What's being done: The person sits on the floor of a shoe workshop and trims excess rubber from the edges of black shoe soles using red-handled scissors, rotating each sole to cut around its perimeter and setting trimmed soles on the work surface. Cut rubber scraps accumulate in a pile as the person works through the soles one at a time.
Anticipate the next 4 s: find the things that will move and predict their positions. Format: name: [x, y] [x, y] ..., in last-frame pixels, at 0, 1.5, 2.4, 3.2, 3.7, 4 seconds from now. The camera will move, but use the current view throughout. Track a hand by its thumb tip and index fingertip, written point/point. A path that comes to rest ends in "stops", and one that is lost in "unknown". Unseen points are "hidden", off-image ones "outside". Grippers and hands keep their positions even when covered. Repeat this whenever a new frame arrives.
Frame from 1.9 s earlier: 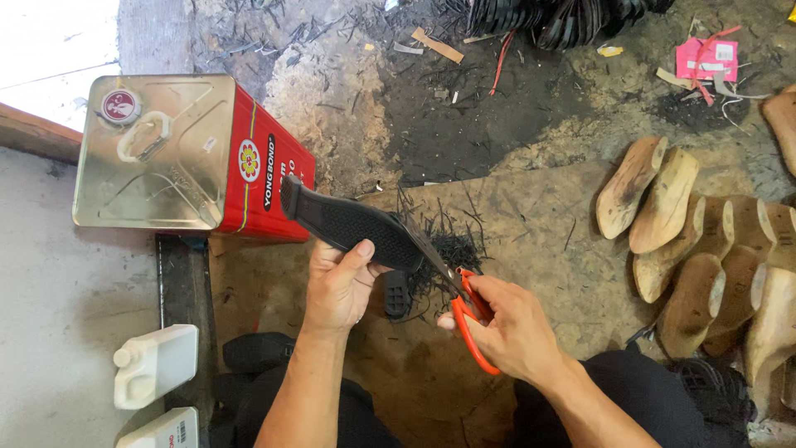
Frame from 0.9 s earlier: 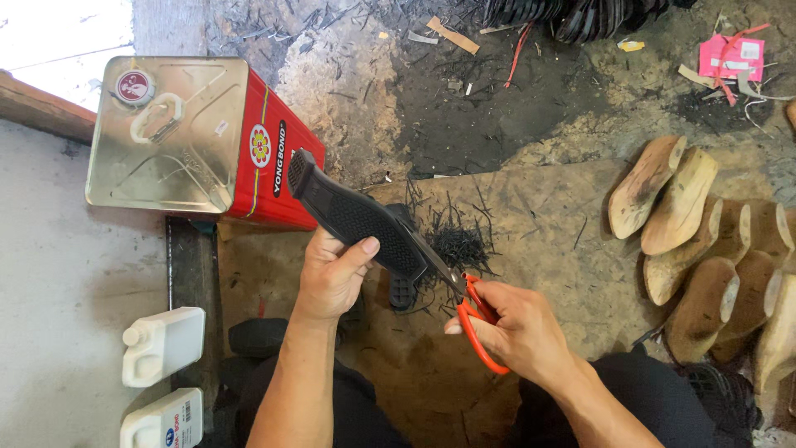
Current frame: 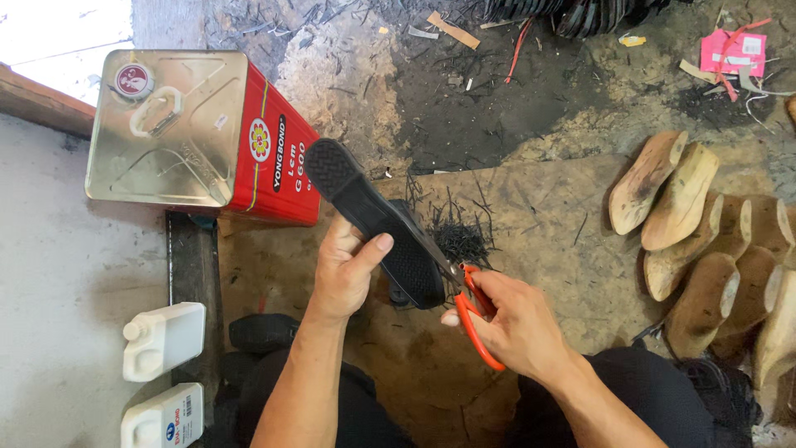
black rubber shoe sole: [376, 224] [414, 270] [421, 264] [381, 245] [404, 244] [396, 251]
left hand: [387, 239]/[380, 200] [398, 244]/[400, 219] [400, 246]/[412, 229] [373, 242]/[384, 218] [365, 226]/[364, 209] [358, 220]/[354, 205]
right hand: [446, 318]/[479, 303] [444, 320]/[464, 285] [445, 314]/[476, 272] [460, 319]/[487, 307] [445, 316]/[478, 292] [437, 329]/[467, 307]

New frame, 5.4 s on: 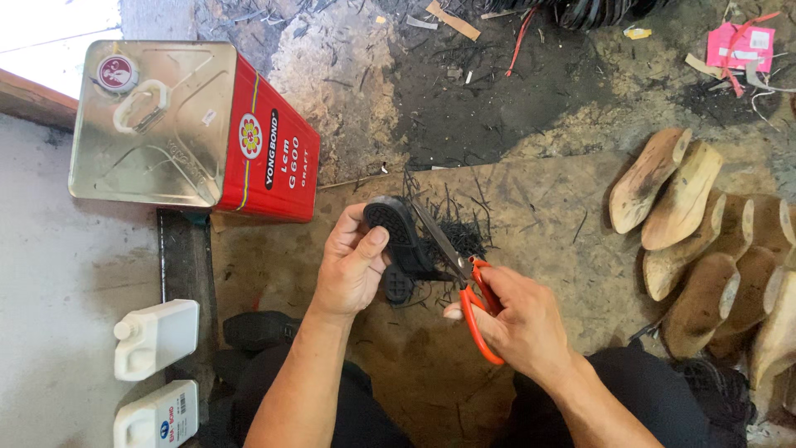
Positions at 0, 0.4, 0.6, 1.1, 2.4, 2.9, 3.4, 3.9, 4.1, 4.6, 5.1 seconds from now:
red-handled scissors: [465, 274] [465, 273] [461, 273] [463, 274] [465, 273] [466, 271] [488, 292] [520, 336] [499, 303] [466, 261] [503, 291]
black rubber shoe sole: [402, 240] [394, 238] [391, 237] [382, 238] [351, 231] [348, 255] [347, 259] [345, 269] stops
black rubber shoe sole: [398, 281] [398, 281] [398, 281] [398, 281] [398, 281] [398, 281] [398, 281] [343, 332] [341, 329] [399, 332] [422, 347]
left hand: [378, 233]/[380, 213] [375, 231]/[377, 206] [375, 232]/[380, 206] [370, 229]/[379, 200] [338, 255]/[345, 240] [358, 296]/[342, 274] [370, 277]/[352, 254] [424, 267]/[394, 244] [417, 260]/[390, 245] [384, 236]/[398, 221] [405, 256]/[399, 236]
right hand: [449, 310]/[476, 284] [449, 313]/[486, 300] [447, 318]/[484, 299] [451, 316]/[485, 298] [451, 308]/[484, 296] [451, 310]/[478, 295] [471, 336]/[500, 314] [518, 381]/[561, 361] [504, 342]/[533, 312] [460, 286]/[473, 283] [502, 319]/[509, 304]

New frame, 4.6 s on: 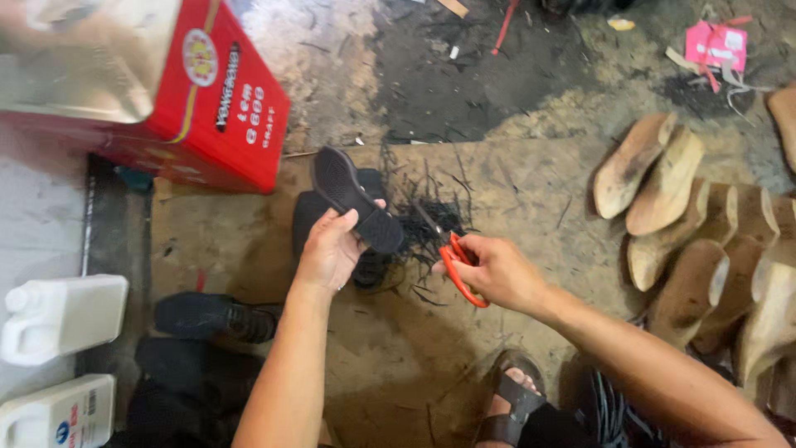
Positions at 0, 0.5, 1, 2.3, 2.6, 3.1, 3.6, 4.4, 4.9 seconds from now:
red-handled scissors: [445, 241] [486, 276] [477, 295] [469, 289] [472, 290] [473, 292] [474, 286] [467, 280] [475, 280]
black rubber shoe sole: [356, 200] [377, 219] [394, 261] [426, 307] [432, 311] [439, 316] [446, 314] [446, 316] [419, 295]
left hand: [355, 203]/[372, 188] [378, 231]/[372, 208] [408, 260]/[406, 235] [423, 269]/[420, 248] [427, 274]/[426, 250] [419, 268]/[413, 238] [427, 273]/[424, 248] [411, 264]/[414, 243] [388, 256]/[396, 243]
right hand: [439, 268]/[453, 267] [484, 305]/[491, 291] [477, 327]/[491, 308] [466, 321]/[476, 309] [468, 319]/[477, 310] [468, 318]/[472, 309] [465, 312]/[481, 303] [459, 310]/[477, 299] [470, 310]/[486, 300]

